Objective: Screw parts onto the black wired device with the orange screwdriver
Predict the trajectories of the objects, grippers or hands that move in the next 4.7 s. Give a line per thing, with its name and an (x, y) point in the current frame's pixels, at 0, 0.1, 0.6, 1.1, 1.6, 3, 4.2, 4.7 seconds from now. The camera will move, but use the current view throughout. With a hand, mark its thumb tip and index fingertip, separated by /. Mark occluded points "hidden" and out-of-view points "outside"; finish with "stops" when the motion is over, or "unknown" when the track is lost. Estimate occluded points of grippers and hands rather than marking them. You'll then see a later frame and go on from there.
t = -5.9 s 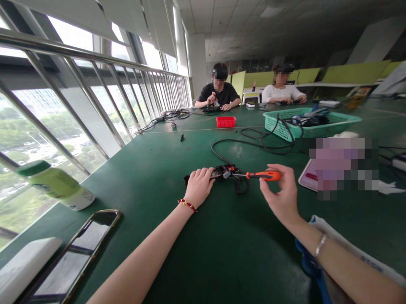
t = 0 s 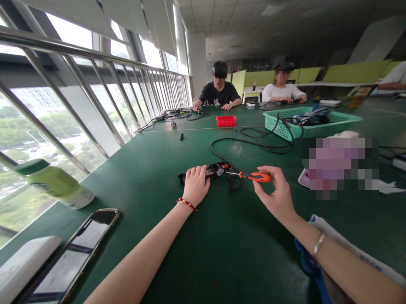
orange and black screwdriver: (251, 177) (251, 180) (252, 182) (253, 182) (251, 183) (248, 179) (247, 185) (247, 183)
right hand: (255, 182)/(258, 172) (254, 182)/(255, 176) (252, 182)/(250, 180) (255, 180)/(250, 182) (254, 183)/(247, 182) (252, 185)/(254, 173) (250, 187)/(250, 178) (250, 186)/(250, 179)

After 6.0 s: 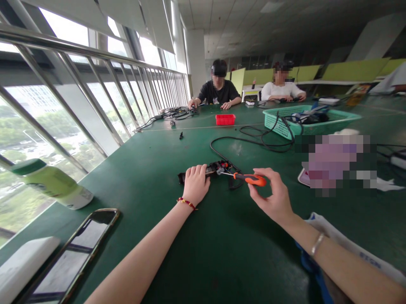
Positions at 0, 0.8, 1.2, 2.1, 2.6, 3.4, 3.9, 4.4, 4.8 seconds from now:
right hand: (250, 185)/(253, 173) (250, 186)/(251, 174) (251, 185)/(253, 173) (249, 187)/(249, 180) (251, 185)/(251, 175) (252, 185)/(253, 173) (250, 186)/(250, 178) stops

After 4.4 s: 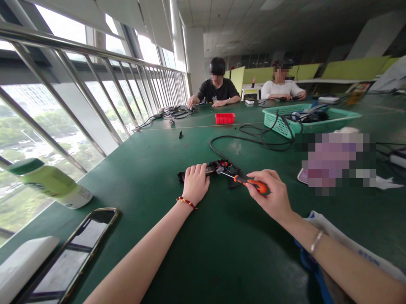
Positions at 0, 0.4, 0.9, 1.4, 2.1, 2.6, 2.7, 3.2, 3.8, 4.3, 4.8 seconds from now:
orange and black screwdriver: (247, 182) (247, 183) (248, 177) (247, 178) (248, 178) (247, 177) (247, 184) (247, 178) (247, 183) (247, 178) (249, 174)
right hand: (249, 184)/(249, 178) (248, 185)/(249, 179) (251, 183)/(253, 173) (251, 185)/(253, 174) (252, 185)/(251, 174) (251, 185)/(252, 174) (249, 186)/(249, 179) (250, 185)/(250, 174) (249, 186)/(249, 178) (250, 184)/(250, 175) (253, 182)/(254, 170)

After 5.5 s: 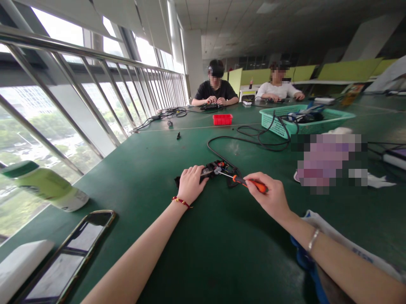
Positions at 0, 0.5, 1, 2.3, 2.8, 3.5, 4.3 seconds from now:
orange and black screwdriver: (246, 182) (252, 179) (252, 178) (251, 172) (251, 180) (251, 174) (251, 173)
right hand: (247, 183)/(245, 183) (256, 176)/(252, 178) (255, 176)/(251, 178) (254, 178)/(259, 166) (253, 178)/(254, 172) (254, 178)/(256, 169) (253, 179)/(256, 169)

